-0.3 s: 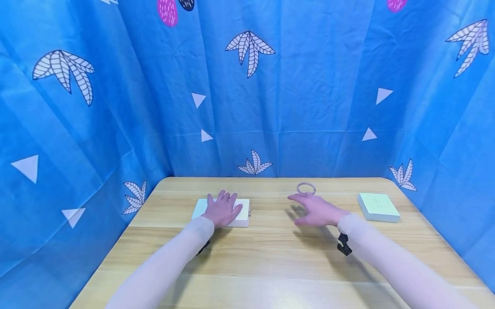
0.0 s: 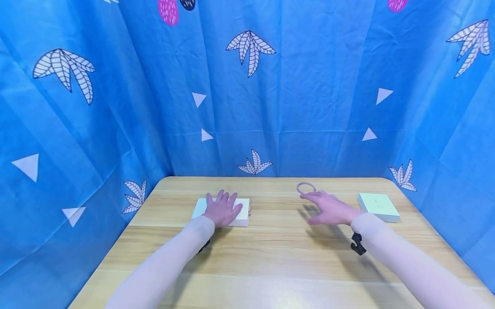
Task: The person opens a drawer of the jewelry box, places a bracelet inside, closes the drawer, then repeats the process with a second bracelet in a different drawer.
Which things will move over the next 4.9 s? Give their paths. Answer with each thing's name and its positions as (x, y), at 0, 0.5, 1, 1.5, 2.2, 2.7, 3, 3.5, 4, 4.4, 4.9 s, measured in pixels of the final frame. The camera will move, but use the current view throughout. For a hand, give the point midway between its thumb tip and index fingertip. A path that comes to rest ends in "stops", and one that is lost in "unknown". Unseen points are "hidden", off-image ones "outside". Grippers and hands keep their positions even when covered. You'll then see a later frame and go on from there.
mint green jewelry box with sliding drawer: (379, 207) (379, 207) (379, 207) (379, 207) (379, 207) (375, 205) (375, 205) (375, 205) (372, 205) (366, 204) (353, 202)
right hand: (302, 209) (325, 208) (341, 205) (356, 205) (367, 205) (369, 204) (369, 204) (370, 205) (366, 204) (359, 203) (343, 201)

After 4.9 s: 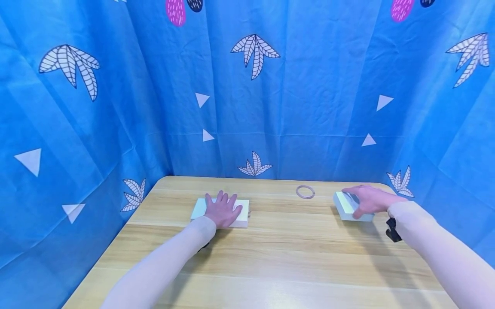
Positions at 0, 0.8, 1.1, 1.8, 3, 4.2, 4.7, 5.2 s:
mint green jewelry box with sliding drawer: (353, 206) (330, 205) (322, 206) (309, 212) (286, 217) (286, 223) stops
left hand: (235, 201) (236, 201) (236, 201) (236, 201) (236, 201) (236, 202) (238, 199) (259, 198)
right hand: (343, 205) (322, 205) (314, 205) (301, 211) (277, 217) (276, 223) (276, 223) (279, 220)

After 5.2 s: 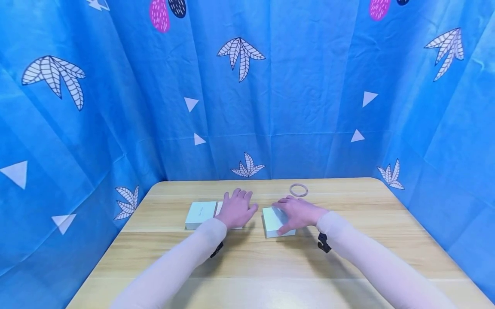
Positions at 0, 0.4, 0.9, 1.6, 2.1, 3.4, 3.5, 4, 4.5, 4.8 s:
left hand: (252, 198) (264, 202) (272, 207) stops
right hand: (272, 219) (280, 217) (290, 220) (294, 221) (291, 218) (289, 222) stops

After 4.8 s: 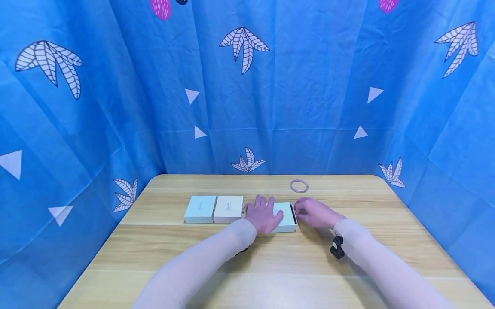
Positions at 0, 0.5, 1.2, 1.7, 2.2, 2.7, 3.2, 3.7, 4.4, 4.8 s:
right hand: (294, 219) (297, 219) (306, 219) (309, 217) (314, 217) (313, 216) (309, 206) (300, 194) (293, 188) (292, 188)

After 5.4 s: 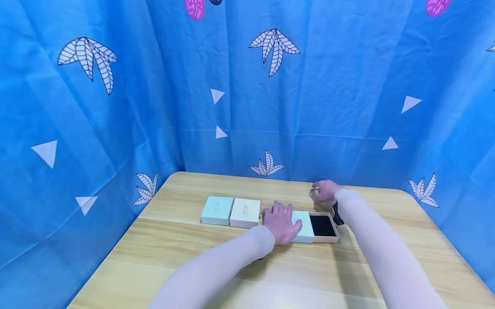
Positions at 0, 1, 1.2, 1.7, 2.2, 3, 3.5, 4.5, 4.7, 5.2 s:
pale lilac bangle bracelet: (318, 195) (318, 196) (318, 196) (319, 195) (323, 198) (330, 202) (332, 206) (327, 220) (325, 222) (323, 223)
right hand: (311, 195) (313, 195) (312, 195) (313, 194) (318, 196) (323, 202) (326, 209) (322, 222) (320, 224) (317, 225)

